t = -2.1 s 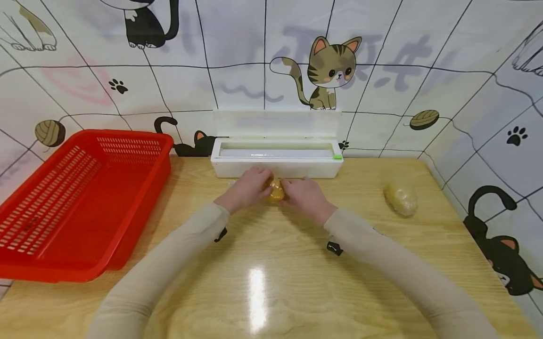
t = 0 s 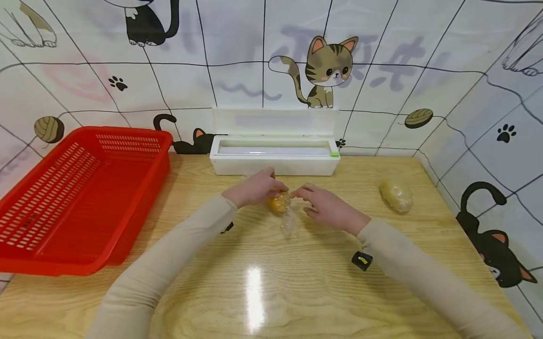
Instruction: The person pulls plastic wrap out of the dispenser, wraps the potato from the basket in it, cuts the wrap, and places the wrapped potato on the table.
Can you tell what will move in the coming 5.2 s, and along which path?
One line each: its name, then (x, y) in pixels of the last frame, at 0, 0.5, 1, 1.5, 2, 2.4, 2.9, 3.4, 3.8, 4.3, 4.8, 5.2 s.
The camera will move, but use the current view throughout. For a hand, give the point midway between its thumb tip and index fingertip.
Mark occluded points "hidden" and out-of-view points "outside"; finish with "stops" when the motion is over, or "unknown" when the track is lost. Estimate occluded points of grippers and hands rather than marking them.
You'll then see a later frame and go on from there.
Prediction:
left hand: (287, 194) (286, 193) (286, 194) (283, 188) (281, 186) (281, 189) (281, 189) (279, 188) (277, 187) (279, 187) stops
right hand: (299, 208) (289, 211) (288, 206) (287, 195) (288, 197) (296, 204) (290, 193) (284, 211) (282, 212) (278, 208) (283, 203) (286, 200)

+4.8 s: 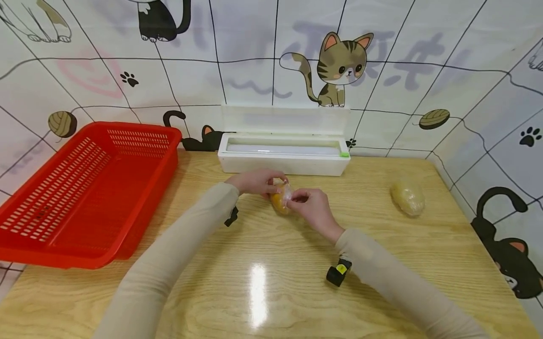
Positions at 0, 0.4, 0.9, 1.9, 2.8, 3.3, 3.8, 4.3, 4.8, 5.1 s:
left hand: (287, 188) (288, 190) (289, 191) (287, 191) (277, 191) (258, 182) (262, 194) (273, 210) (274, 216) (278, 215)
right hand: (291, 203) (295, 200) (294, 196) (286, 199) (287, 198) (287, 197) (292, 193) (284, 194) (287, 185) (287, 186)

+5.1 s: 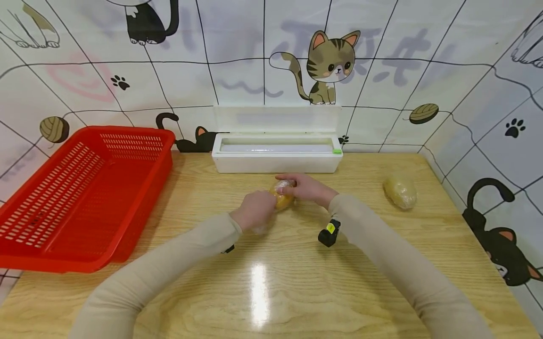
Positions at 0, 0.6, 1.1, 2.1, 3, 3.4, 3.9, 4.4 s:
left hand: (272, 214) (276, 206) (289, 209) (281, 202) (287, 190) (294, 187) (287, 188) (284, 181)
right hand: (281, 184) (285, 180) (286, 181) (286, 181) (287, 184) (292, 181) stops

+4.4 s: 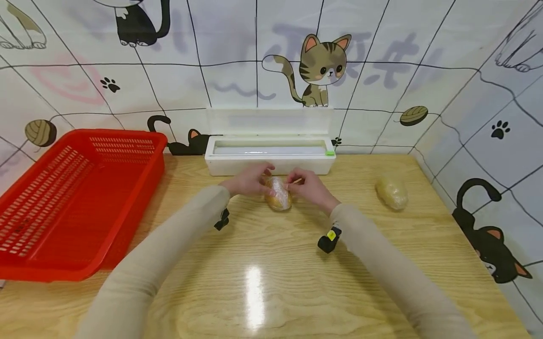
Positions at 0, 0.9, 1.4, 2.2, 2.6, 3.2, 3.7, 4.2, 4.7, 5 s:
plastic-wrapped orange-brown potato: (277, 195) (277, 194) (277, 191) (276, 191) (285, 189) (289, 189) (287, 190) stops
left hand: (278, 183) (280, 181) (281, 179) (274, 195) (280, 191) (286, 190) stops
right hand: (289, 185) (284, 199) (283, 199) (281, 189) (284, 184) (293, 185) (293, 192) (291, 191) (285, 189) (285, 190)

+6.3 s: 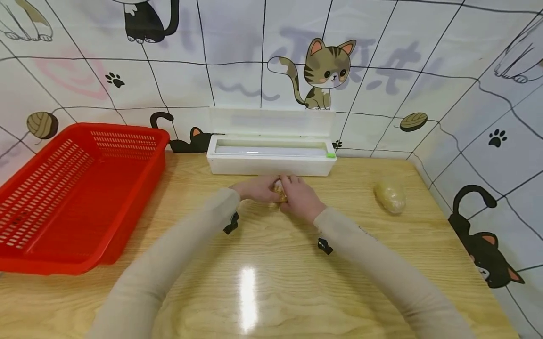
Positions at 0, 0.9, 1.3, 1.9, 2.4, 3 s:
left hand: (288, 191) (291, 195) (289, 196) (278, 199) (275, 195) unknown
right hand: (284, 192) (288, 195) (291, 199) (278, 202) (280, 200) unknown

